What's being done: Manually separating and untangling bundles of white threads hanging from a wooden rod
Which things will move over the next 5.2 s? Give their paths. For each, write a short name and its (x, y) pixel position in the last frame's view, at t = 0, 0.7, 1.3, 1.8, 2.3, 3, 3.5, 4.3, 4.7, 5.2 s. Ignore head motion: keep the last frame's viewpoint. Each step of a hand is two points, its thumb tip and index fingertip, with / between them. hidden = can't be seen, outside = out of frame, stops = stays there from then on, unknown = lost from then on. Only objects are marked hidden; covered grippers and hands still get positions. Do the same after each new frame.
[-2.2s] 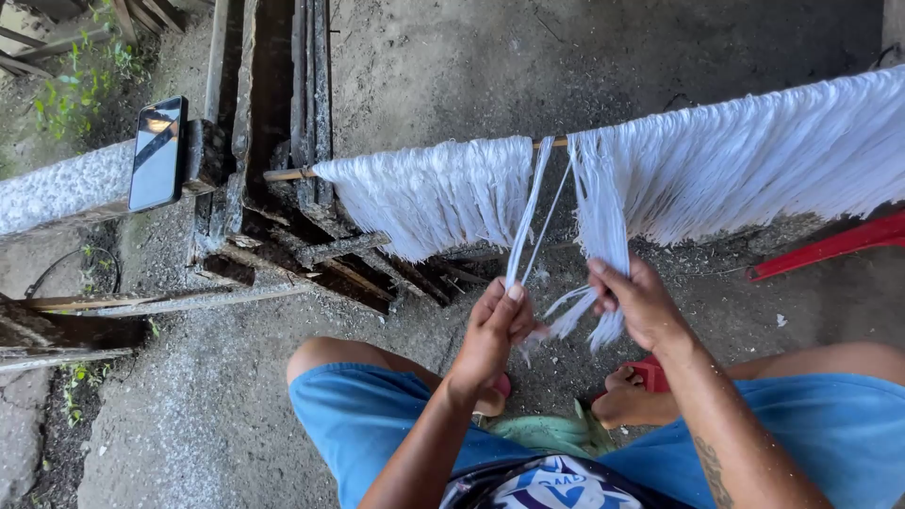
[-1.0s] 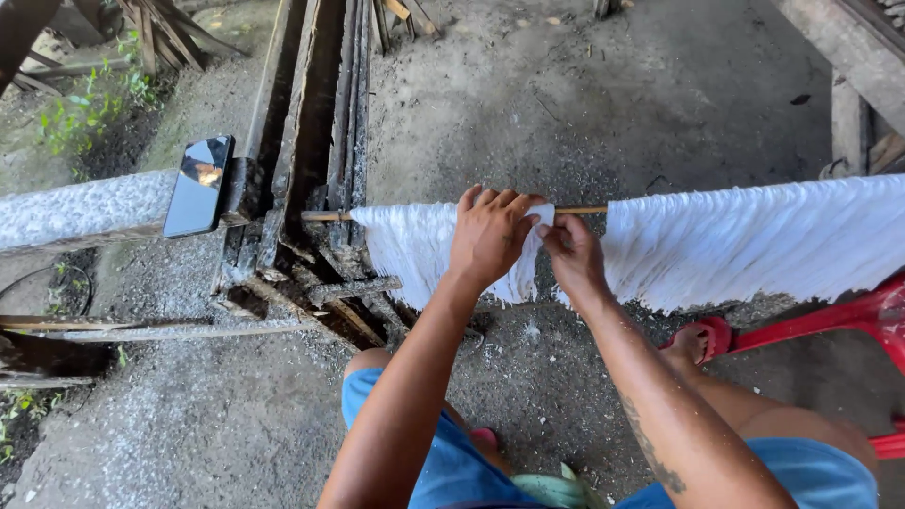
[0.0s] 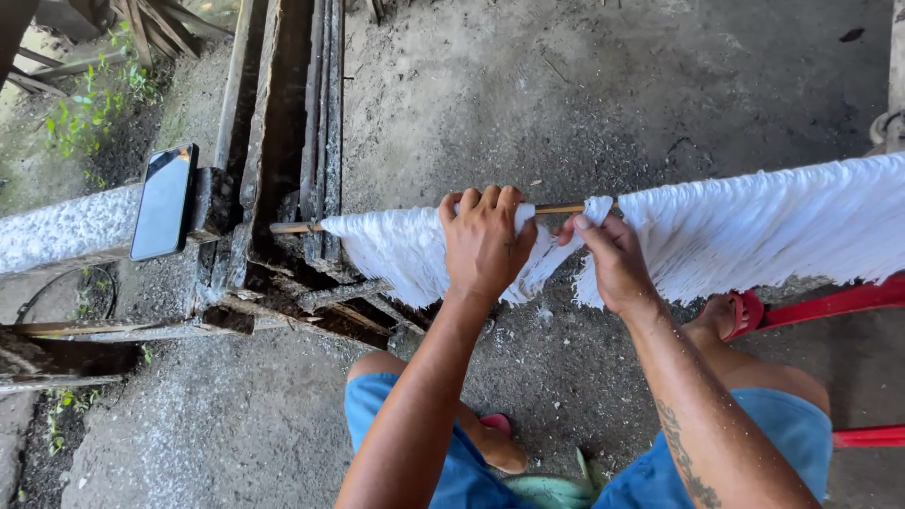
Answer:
white thread bundle: (583, 230) (593, 261) (599, 282) (611, 305) (595, 296) (591, 283) (588, 274) (583, 292) stops
left hand: (532, 222)/(515, 205) (518, 237)/(517, 208) (567, 312)/(582, 283) (579, 283)/(563, 291) (615, 343)/(609, 343) (573, 324)/(574, 326) (540, 328)/(537, 340) (577, 326)/(578, 332) (578, 334)/(577, 348) (549, 330)/(556, 339)
right hand: (577, 216)/(565, 226) (583, 282)/(573, 296) (596, 324)/(578, 337) (606, 379)/(594, 394) (607, 330)/(602, 312) (623, 326)/(620, 321) (653, 325)/(643, 337) (585, 321)/(584, 322) (582, 326)/(584, 328) (581, 360)/(581, 358)

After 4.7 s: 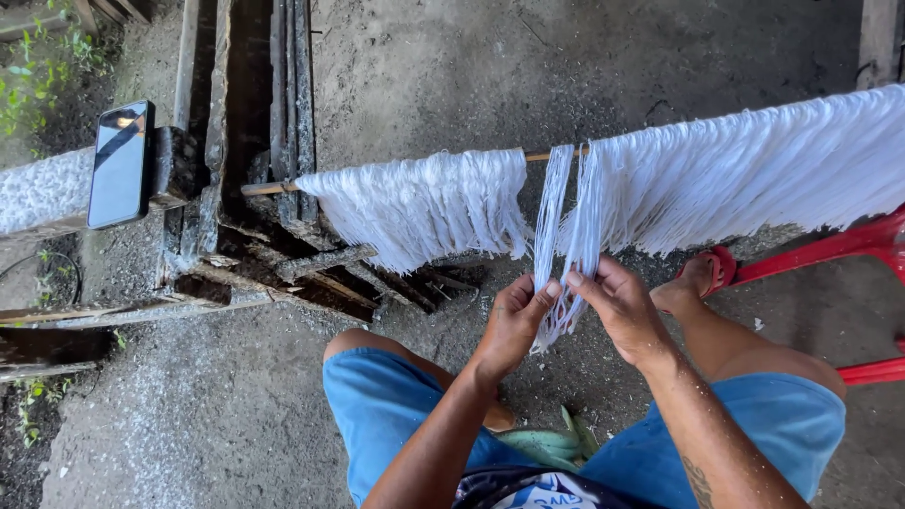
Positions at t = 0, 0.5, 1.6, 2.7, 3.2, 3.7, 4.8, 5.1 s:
left hand: (564, 281)/(562, 296) (535, 281)/(542, 290) (551, 324)/(556, 342) (522, 274)/(526, 282) (515, 298)/(519, 292) (496, 288)/(509, 286) (516, 325)/(531, 343) (528, 311)/(534, 312)
right hand: (567, 275)/(569, 278) (566, 309)/(566, 308) (578, 293)/(580, 300) (562, 274)/(565, 271) (600, 260)/(597, 264) (571, 283)/(567, 285) (568, 281)/(562, 288) (528, 304)/(530, 307)

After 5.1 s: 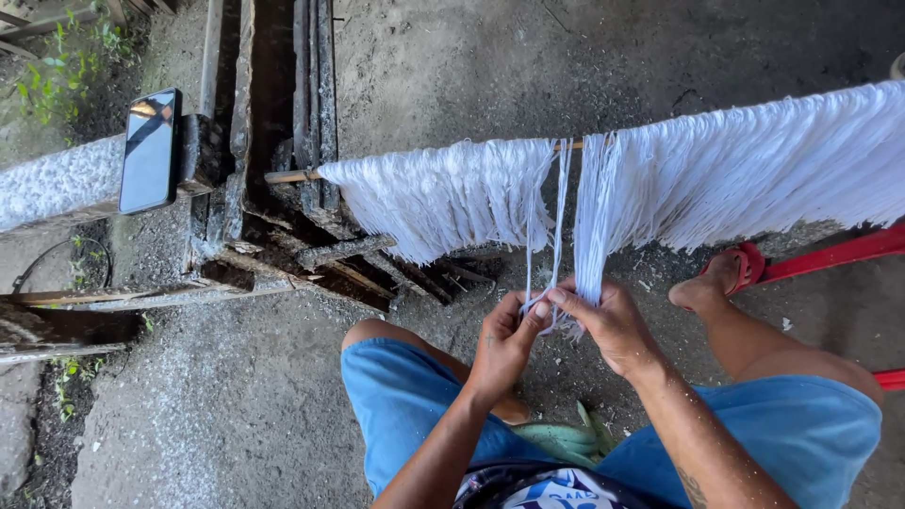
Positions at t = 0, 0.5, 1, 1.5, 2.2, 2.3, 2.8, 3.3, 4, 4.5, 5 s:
white thread bundle: (588, 233) (590, 230) (584, 230) (600, 229) (646, 200) (637, 185) hidden hidden hidden hidden hidden
white thread bundle: hidden hidden hidden hidden (533, 191) (533, 191) (587, 183) (587, 218) (606, 233) (607, 245) (591, 231)
left hand: (548, 303)/(553, 305) (538, 327)/(552, 336) (552, 262)/(553, 268) (524, 293)/(527, 295) (514, 203)/(508, 191) (524, 169)/(518, 140) (518, 177)/(525, 147) (533, 177)/(524, 151) (576, 243)/(575, 239) (594, 218)/(600, 241) (581, 263)/(579, 270)
right hand: (548, 296)/(550, 299) (563, 286)/(561, 283) (543, 291)/(554, 292) (580, 268)/(581, 272) (648, 286)/(670, 268) (583, 254)/(581, 241) (618, 153)/(609, 139) (569, 250)/(557, 250) (602, 285)/(586, 292) (603, 291)/(579, 292) (592, 250)/(594, 251)

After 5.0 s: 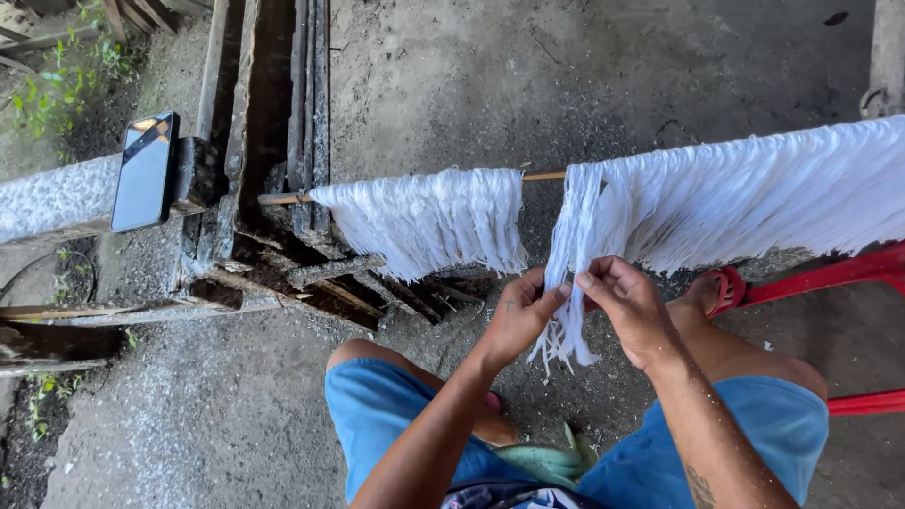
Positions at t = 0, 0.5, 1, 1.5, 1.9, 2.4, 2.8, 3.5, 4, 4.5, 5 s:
white thread bundle: (571, 257) (572, 264) (553, 255) (565, 263) (559, 272) (566, 259) (533, 249) (546, 250) (550, 254) (541, 249) (556, 246)
left hand: (564, 287)/(563, 294) (584, 310)/(569, 298) (536, 293)/(528, 272) (563, 303)/(569, 308) (564, 315)/(561, 316) (577, 315)/(567, 314) (507, 301)/(516, 296) (534, 287)/(538, 287) (555, 299)/(548, 304) (518, 301)/(529, 293) (548, 273)/(551, 275)
right hand: (574, 275)/(577, 275) (576, 287)/(579, 290) (619, 292)/(613, 295) (577, 283)/(582, 309) (577, 281)/(574, 291) (572, 307)/(568, 309) (607, 302)/(605, 310) (605, 300)/(607, 305) (553, 292)/(548, 290) (595, 298)/(594, 294) (616, 287)/(613, 274)

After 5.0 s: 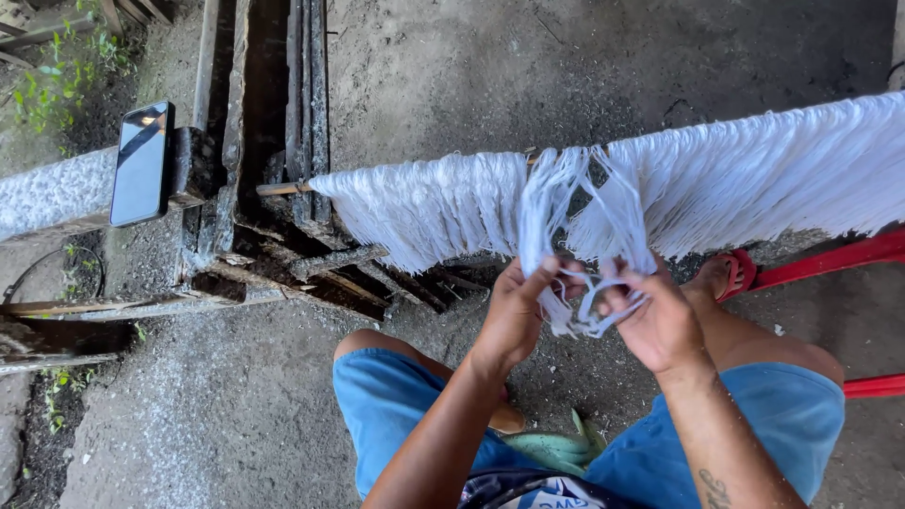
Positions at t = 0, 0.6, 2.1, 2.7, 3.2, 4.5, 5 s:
white thread bundle: (566, 233) (541, 239) (556, 244) (563, 249) (564, 248) (550, 237) (559, 249)
left hand: (556, 261)/(560, 263) (543, 264)/(539, 289) (564, 279)/(553, 274) (601, 299)/(587, 302) (589, 306)/(578, 311) (525, 270)/(530, 278) (552, 283)/(546, 284)
right hand: (627, 273)/(624, 260) (621, 247)/(620, 232) (559, 331)/(546, 352) (583, 289)/(581, 285) (611, 291)/(606, 293) (563, 258)/(563, 258) (588, 265)/(587, 262)

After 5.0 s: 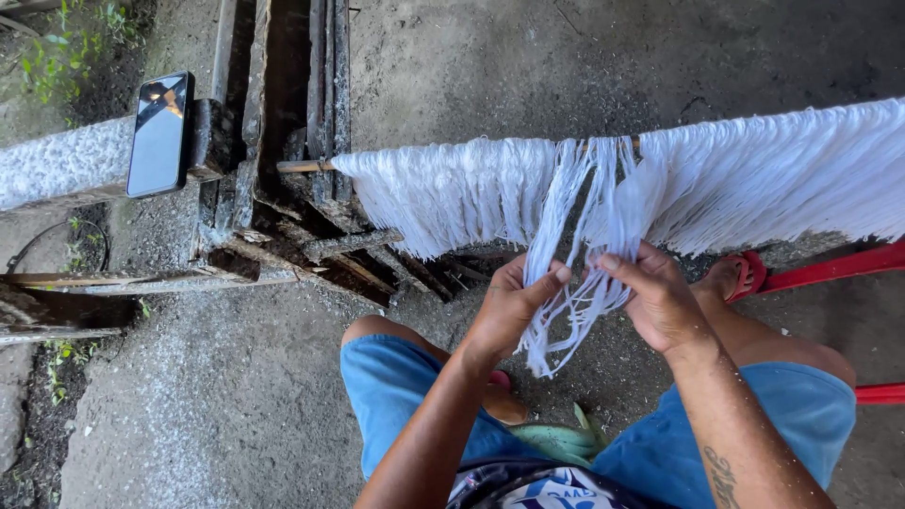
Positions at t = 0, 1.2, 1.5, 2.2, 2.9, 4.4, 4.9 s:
left hand: (572, 274)/(565, 276) (578, 275)/(584, 277) (590, 288)/(585, 285) (569, 300)/(563, 326) (500, 276)/(511, 284) (523, 298)/(534, 322) (567, 317)/(556, 302)
right hand: (608, 258)/(608, 255) (574, 379)/(573, 386) (604, 279)/(600, 274) (572, 281)/(573, 281) (608, 273)/(597, 274) (621, 259)/(627, 260) (576, 311)/(581, 315)

